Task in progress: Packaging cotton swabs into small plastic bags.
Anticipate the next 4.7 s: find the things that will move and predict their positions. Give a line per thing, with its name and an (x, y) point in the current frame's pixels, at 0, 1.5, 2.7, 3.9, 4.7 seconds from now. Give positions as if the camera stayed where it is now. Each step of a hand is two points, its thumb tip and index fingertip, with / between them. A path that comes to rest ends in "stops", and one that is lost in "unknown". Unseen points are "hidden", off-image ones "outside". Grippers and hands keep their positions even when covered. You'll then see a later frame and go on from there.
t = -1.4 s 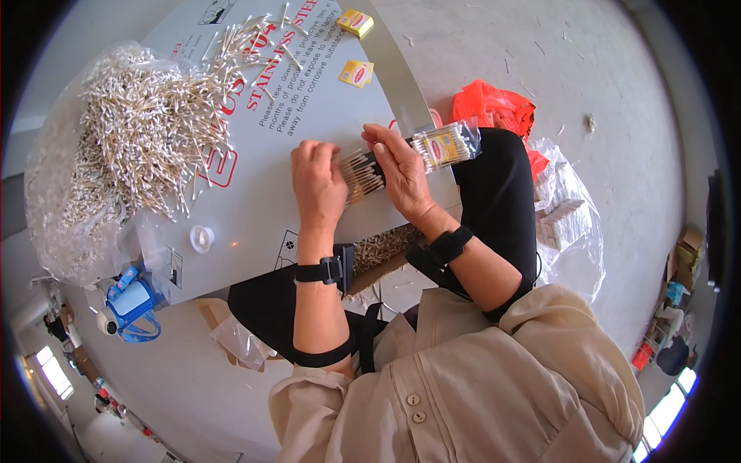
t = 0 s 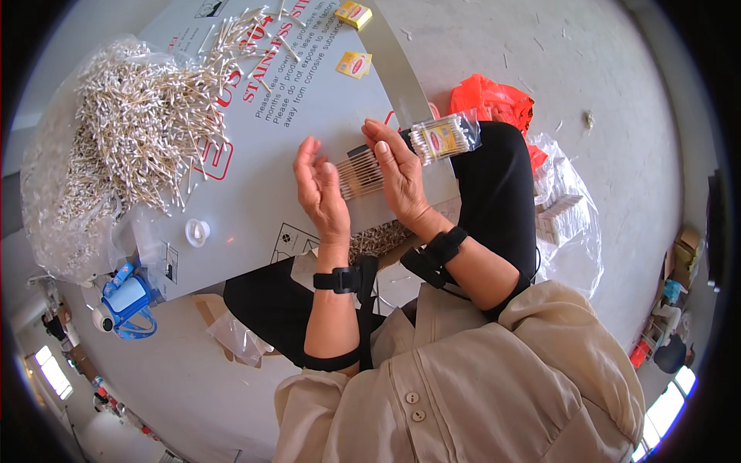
single cotton swab: hidden hidden (212, 147) (335, 153) hidden
left hand: (335, 163)/(315, 138) (377, 194)/(347, 152) (231, 150)/(223, 156) (315, 167)/(312, 164) (326, 152)/(323, 134)

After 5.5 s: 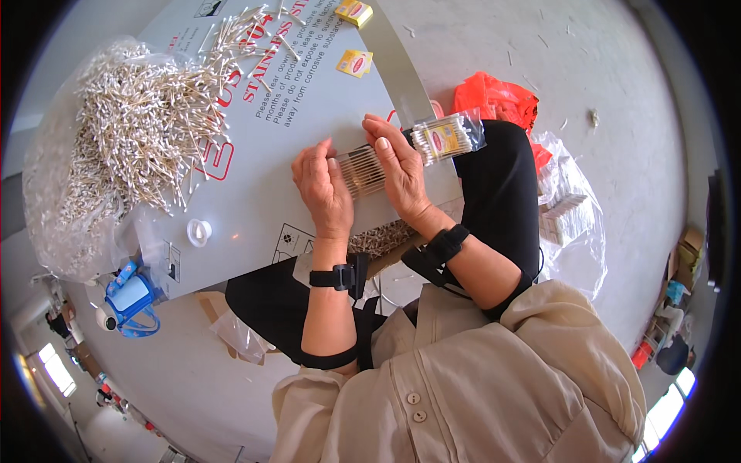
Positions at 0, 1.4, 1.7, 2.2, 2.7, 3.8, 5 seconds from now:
left hand: (334, 160)/(329, 141) (374, 190)/(333, 153) (391, 195)/(352, 150) unknown
right hand: (380, 139)/(367, 122) (394, 145)/(387, 130) (399, 164)/(396, 158) (394, 173)/(393, 171) (394, 173)/(391, 165) (387, 174)/(383, 161) (384, 165)/(381, 150)

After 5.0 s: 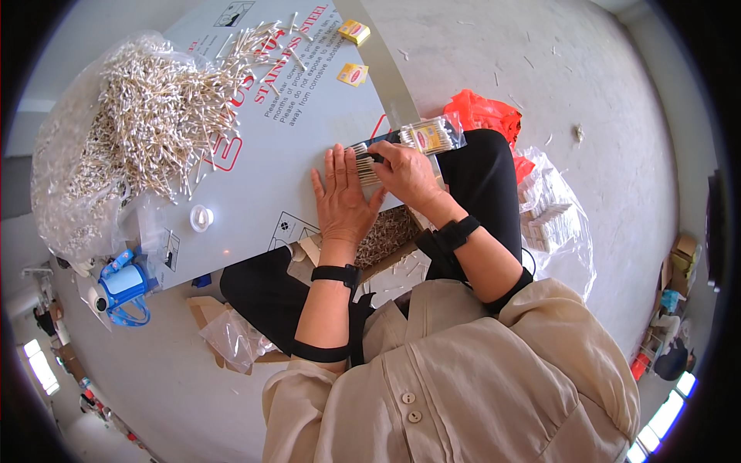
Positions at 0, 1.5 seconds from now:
single cotton swab: (369, 156) (338, 130)
right hand: (376, 165)/(374, 152) (385, 186)/(367, 150)

